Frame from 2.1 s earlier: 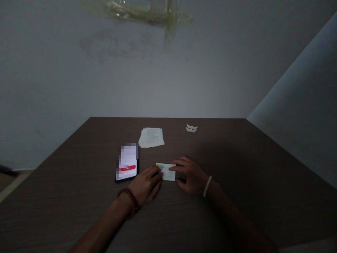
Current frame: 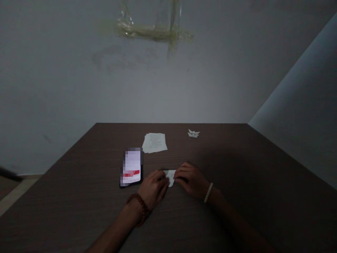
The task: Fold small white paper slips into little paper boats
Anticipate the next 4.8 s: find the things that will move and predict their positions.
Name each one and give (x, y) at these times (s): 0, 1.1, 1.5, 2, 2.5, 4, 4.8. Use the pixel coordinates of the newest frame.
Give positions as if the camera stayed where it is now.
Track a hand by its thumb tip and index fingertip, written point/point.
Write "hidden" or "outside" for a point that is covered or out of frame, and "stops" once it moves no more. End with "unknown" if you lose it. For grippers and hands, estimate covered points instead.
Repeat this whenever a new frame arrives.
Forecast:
left hand: (167, 184)/(170, 184) (166, 193)/(172, 190) (165, 193)/(170, 193) (165, 196)/(171, 189) (166, 197)/(176, 185) (164, 197)/(172, 192) (164, 198)/(174, 190)

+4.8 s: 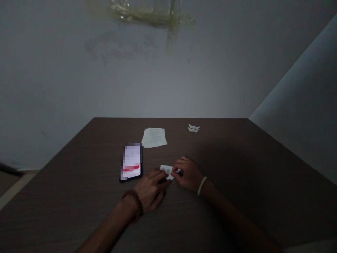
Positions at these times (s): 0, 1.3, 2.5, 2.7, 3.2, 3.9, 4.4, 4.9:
folded white paper slip: (167, 171) (168, 172) (169, 171) (168, 171) (169, 171) (170, 170) (168, 171) (167, 178)
left hand: (164, 191)/(173, 184) (164, 192)/(174, 184) (166, 192)/(174, 183) (166, 192)/(174, 184) (167, 192)/(175, 184) (167, 193)/(174, 182) (169, 194)/(175, 181) (170, 199)/(168, 192)
right hand: (172, 174)/(174, 174) (172, 171)/(174, 173) (174, 171)/(176, 169) (177, 174)/(176, 176) (181, 181)/(172, 178) (184, 172)/(179, 169) (175, 167)/(169, 166) (153, 167)/(137, 168)

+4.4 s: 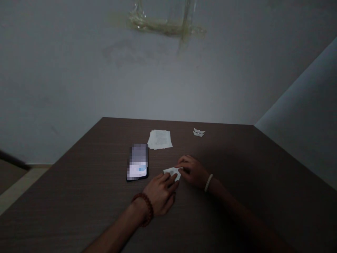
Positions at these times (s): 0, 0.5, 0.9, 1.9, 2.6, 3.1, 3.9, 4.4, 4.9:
folded white paper slip: (174, 174) (173, 181) (172, 180) (172, 172) stops
left hand: (175, 197)/(181, 184) (176, 201)/(173, 195) (175, 202)/(173, 195) (165, 178)/(167, 174) (154, 166)/(145, 154) (154, 165)/(144, 153) (156, 171)/(152, 164) (169, 179)/(169, 176) (169, 176)/(169, 172)
right hand: (180, 170)/(175, 169) (160, 169)/(144, 168) (159, 166)/(143, 169) (177, 173)/(175, 167) stops

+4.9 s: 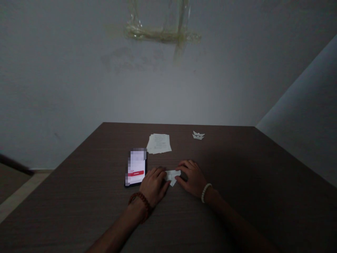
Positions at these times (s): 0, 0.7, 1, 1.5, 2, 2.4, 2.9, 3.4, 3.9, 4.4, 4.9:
left hand: (168, 181)/(168, 177) (169, 179)/(168, 172) (169, 179)/(169, 171) (169, 180)/(169, 171) (169, 181)/(171, 170) (169, 181)/(170, 176) (166, 178)/(168, 179) (163, 179)/(167, 182) (163, 185)/(168, 182) (165, 189)/(173, 181) (167, 188)/(173, 183)
right hand: (177, 177)/(176, 171) (177, 178)/(176, 171) (177, 178)/(176, 170) (177, 178)/(175, 170) (175, 179)/(175, 172) (176, 176)/(177, 176) (173, 177)/(174, 177) (175, 178)/(174, 179) (181, 183)/(174, 181) (176, 179)/(177, 181) (174, 176)/(177, 178)

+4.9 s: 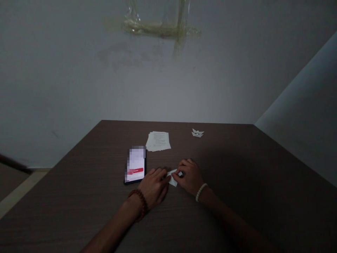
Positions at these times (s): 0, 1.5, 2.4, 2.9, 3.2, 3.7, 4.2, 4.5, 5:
left hand: (166, 185)/(172, 180) (169, 178)/(167, 180) (166, 174)/(164, 174) (160, 171)/(160, 172) (157, 170)/(159, 170) (162, 179)/(167, 174) stops
right hand: (173, 174)/(176, 175) (177, 189)/(174, 187) (176, 186)/(172, 185) (176, 187)/(173, 185) (172, 186)/(174, 185) (175, 182)/(173, 177) (174, 183)/(168, 175) (181, 182)/(176, 180) (188, 181)/(187, 184)

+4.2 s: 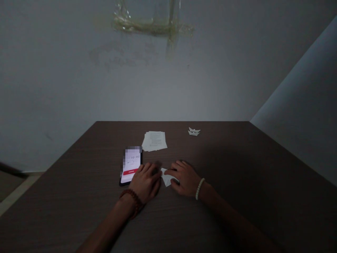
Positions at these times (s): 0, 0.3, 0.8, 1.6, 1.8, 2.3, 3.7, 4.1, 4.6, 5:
left hand: (159, 179)/(163, 175) (160, 179)/(163, 175) (160, 179)/(163, 175) (160, 177)/(159, 176) (160, 177)/(159, 177) (161, 178)/(161, 175) (161, 181)/(162, 184) (161, 180)/(162, 183) (163, 181)/(162, 186) (166, 178)/(165, 181)
right hand: (171, 182)/(165, 175) (178, 181)/(173, 180) (184, 180)/(183, 183) (171, 181)/(173, 175) (171, 181)/(173, 175) (171, 181)/(174, 175) (173, 180)/(171, 179) (177, 179)/(176, 180) (174, 179)/(173, 178) (173, 178)/(174, 179)

